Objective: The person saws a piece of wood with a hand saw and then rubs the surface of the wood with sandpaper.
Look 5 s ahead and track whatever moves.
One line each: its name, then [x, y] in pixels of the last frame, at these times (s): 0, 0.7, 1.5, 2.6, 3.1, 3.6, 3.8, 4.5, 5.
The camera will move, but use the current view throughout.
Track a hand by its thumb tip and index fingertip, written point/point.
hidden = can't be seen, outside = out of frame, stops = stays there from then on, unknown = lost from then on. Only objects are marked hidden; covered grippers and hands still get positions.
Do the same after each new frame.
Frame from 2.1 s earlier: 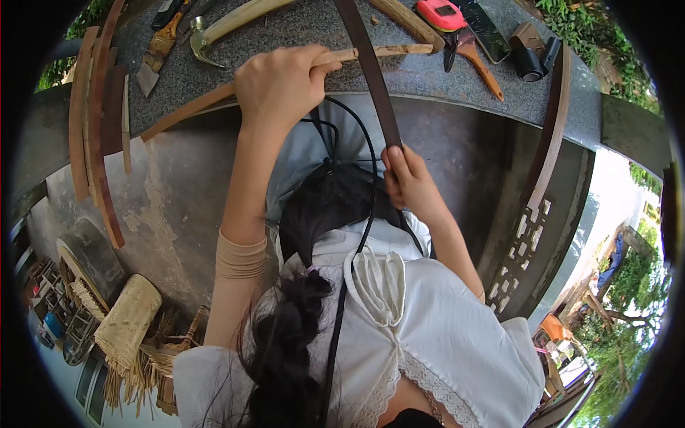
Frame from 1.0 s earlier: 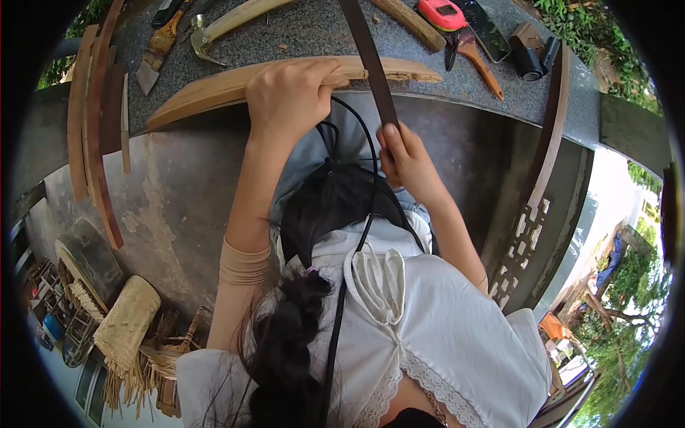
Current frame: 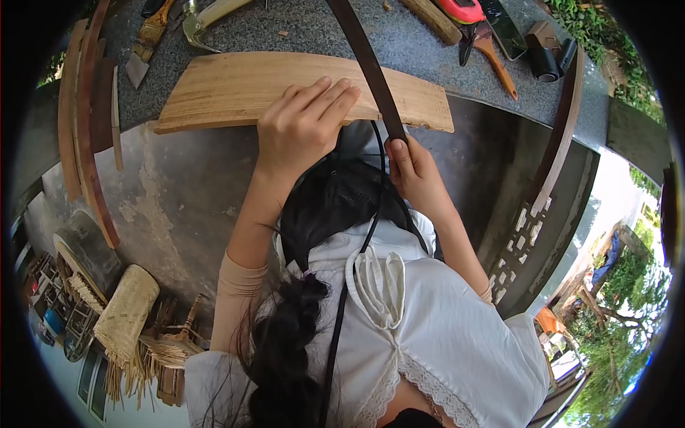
light wooden plank: [302, 90] [302, 90] [293, 64] [290, 69] [287, 75] [286, 79] [304, 88] [318, 76] [313, 76]
dark metal saw blade: [369, 66] [374, 81] [411, 56] [381, 46] [384, 51] [391, 75] [376, 50] [411, 65] [395, 53]
left hand: [335, 104]/[351, 92] [331, 103]/[348, 90] [343, 53]/[324, 39] [342, 51]/[323, 48] [352, 62]/[334, 56] [338, 79]/[341, 69] [347, 93]/[357, 70] [358, 91]/[362, 64] [364, 84]/[362, 63]
right hand: [392, 138]/[387, 161] [399, 158]/[396, 180] [430, 143]/[427, 144] [413, 131]/[417, 132] [416, 135]/[420, 134] [421, 171]/[426, 171] [403, 130]/[409, 131] [424, 153]/[426, 153] [414, 139]/[417, 141]

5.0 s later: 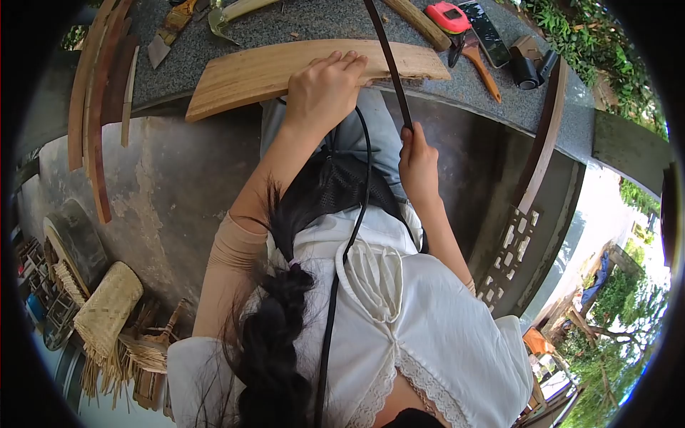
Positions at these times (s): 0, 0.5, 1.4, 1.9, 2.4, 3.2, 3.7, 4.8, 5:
light wooden plank: [318, 70] [317, 64] [323, 66] [317, 59] [315, 61] [310, 65] [309, 57] [327, 51] [335, 52]
dark metal saw blade: [389, 57] [392, 63] [387, 47] [386, 58] [386, 66] [379, 51] [443, 53] [439, 34] [444, 45]
left hand: [361, 79]/[360, 61] [354, 70]/[365, 54] [361, 71]/[376, 55] [348, 66]/[356, 49] [351, 65]/[354, 50] [352, 66]/[353, 52] [353, 56]/[344, 46] [377, 39]/[373, 25] [383, 49]/[377, 35]
right hand: [402, 133]/[406, 135] [408, 141]/[411, 142] [400, 103]/[404, 102] [402, 124]/[406, 122] [407, 137]/[409, 135] [408, 108]/[411, 110] [443, 118]/[430, 132] [473, 87]/[475, 86] [465, 89]/[473, 93]

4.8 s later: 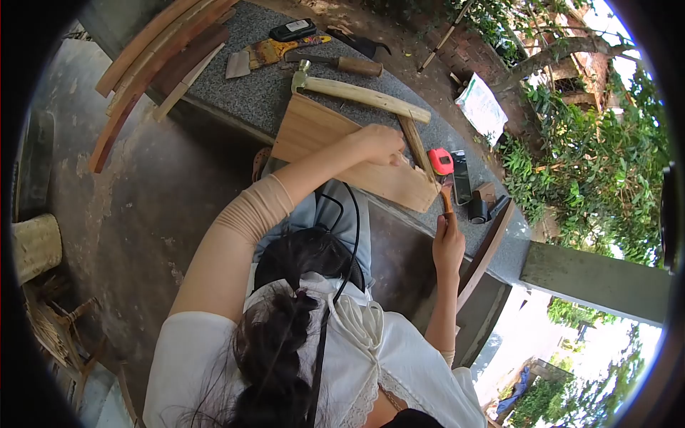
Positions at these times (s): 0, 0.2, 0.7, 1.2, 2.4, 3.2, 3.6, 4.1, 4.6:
light wooden plank: [356, 157] [359, 160] [357, 172] [356, 175] [362, 168] [358, 167] [346, 159] stops
dark metal saw blade: [435, 177] [435, 185] [426, 196] [412, 202] [402, 180] [392, 170] [379, 155] [275, 105] [249, 53]
left hand: [394, 165]/[394, 153] [393, 173]/[392, 161] [393, 188]/[390, 172] [394, 188]/[392, 174] [393, 169]/[395, 165] [341, 197]/[363, 164] [335, 185]/[355, 156] [336, 186]/[349, 160] [341, 180]/[355, 156]
right hand: [443, 218]/[444, 217] [438, 218]/[441, 222] [431, 230]/[435, 233] [413, 231]/[416, 234] [401, 213]/[404, 218] [397, 215]/[400, 216] [390, 209]/[396, 208] [311, 127]/[324, 119] [260, 90]/[273, 82]

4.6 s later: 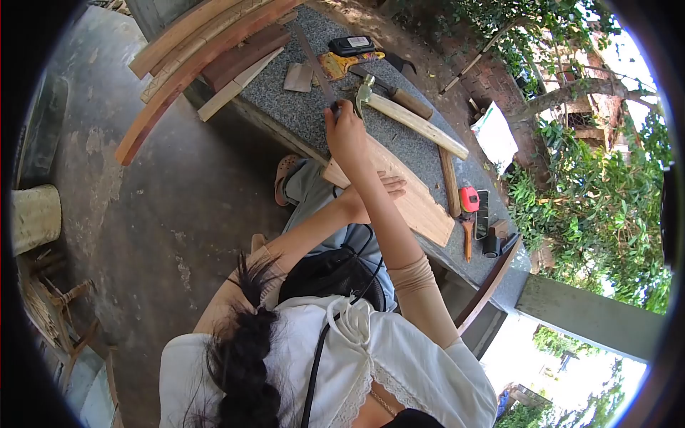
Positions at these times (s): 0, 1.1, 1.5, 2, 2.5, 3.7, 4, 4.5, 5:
light wooden plank: [392, 193] [403, 192] [408, 197] [417, 205] [421, 209] [400, 186] [399, 185] [407, 191] [417, 199]
dark metal saw blade: [316, 66] [298, 87] stops
claw hammer with wooden handle: [410, 120] [410, 120] [414, 123] [410, 128] [402, 137] [395, 134] stops
small piece of sandpaper: [299, 77] [299, 77] [299, 77] [299, 77] [299, 77] [299, 77] [290, 70] [393, 146] [426, 217]
left hand: [388, 211]/[403, 190] [389, 152]/[397, 140] [429, 128]/[429, 111] [421, 145]/[438, 140] [411, 154]/[431, 151] [358, 133]/[362, 127] [288, 73]/[284, 61] [381, 153]/[392, 146] [412, 226]/[425, 203]
right hand: [325, 111]/[338, 104] [427, 236]/[435, 224] [411, 239]/[425, 222] [416, 241]/[429, 225] [446, 233]/[449, 222] [432, 210]/[434, 205] [430, 209]/[432, 205] [437, 216]/[438, 211] [416, 227]/[432, 210]

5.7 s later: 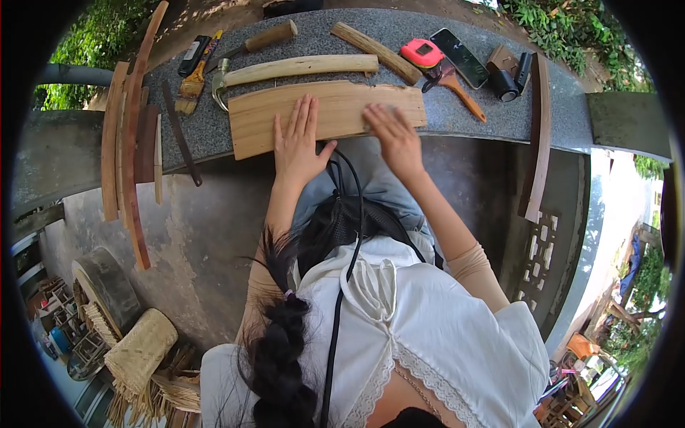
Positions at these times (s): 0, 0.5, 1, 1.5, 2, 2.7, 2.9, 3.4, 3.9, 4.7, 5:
small piece of sandpaper: [383, 116] [395, 109] [409, 111] [415, 109] [403, 110] [356, 123] [416, 112] [419, 112] [418, 110] [380, 109] [343, 119]
right hand: [373, 132]/[367, 111] [388, 127]/[383, 115] [394, 125]/[394, 114] [396, 126]/[398, 115] [387, 131]/[387, 118] [350, 151]/[345, 139] [399, 128]/[401, 119] [404, 125]/[405, 117] [401, 121]/[402, 112] [369, 128]/[367, 118] [333, 142]/[329, 131]

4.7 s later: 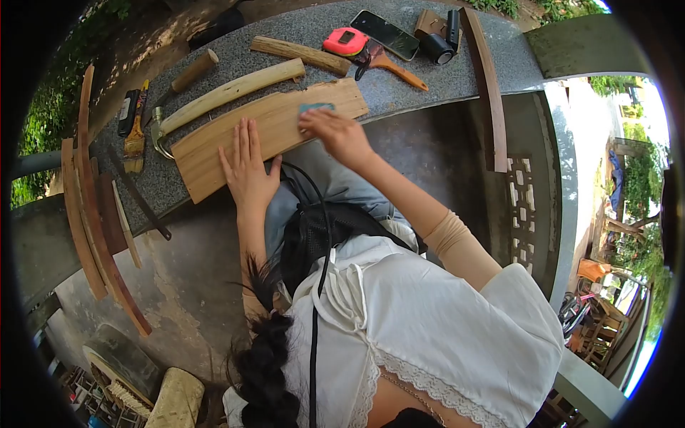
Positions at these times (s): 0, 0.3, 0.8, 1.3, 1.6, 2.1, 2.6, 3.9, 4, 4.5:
light wooden plank: [268, 128] [266, 128] hidden hidden hidden [265, 130] hidden [263, 136] [261, 134] [250, 134]
small piece of sandpaper: [317, 110] [283, 132] [285, 130] [281, 119] [325, 95] [307, 95] [307, 98] [355, 100] [318, 113] [303, 130]
right hand: [311, 133]/[306, 123] [280, 158]/[272, 148] [285, 153]/[274, 141] [279, 142]/[264, 129] [315, 111]/[303, 96] [297, 116]/[285, 100] [296, 119]/[285, 103] [353, 117]/[338, 103] [320, 134]/[304, 120] [324, 106]/[317, 111]

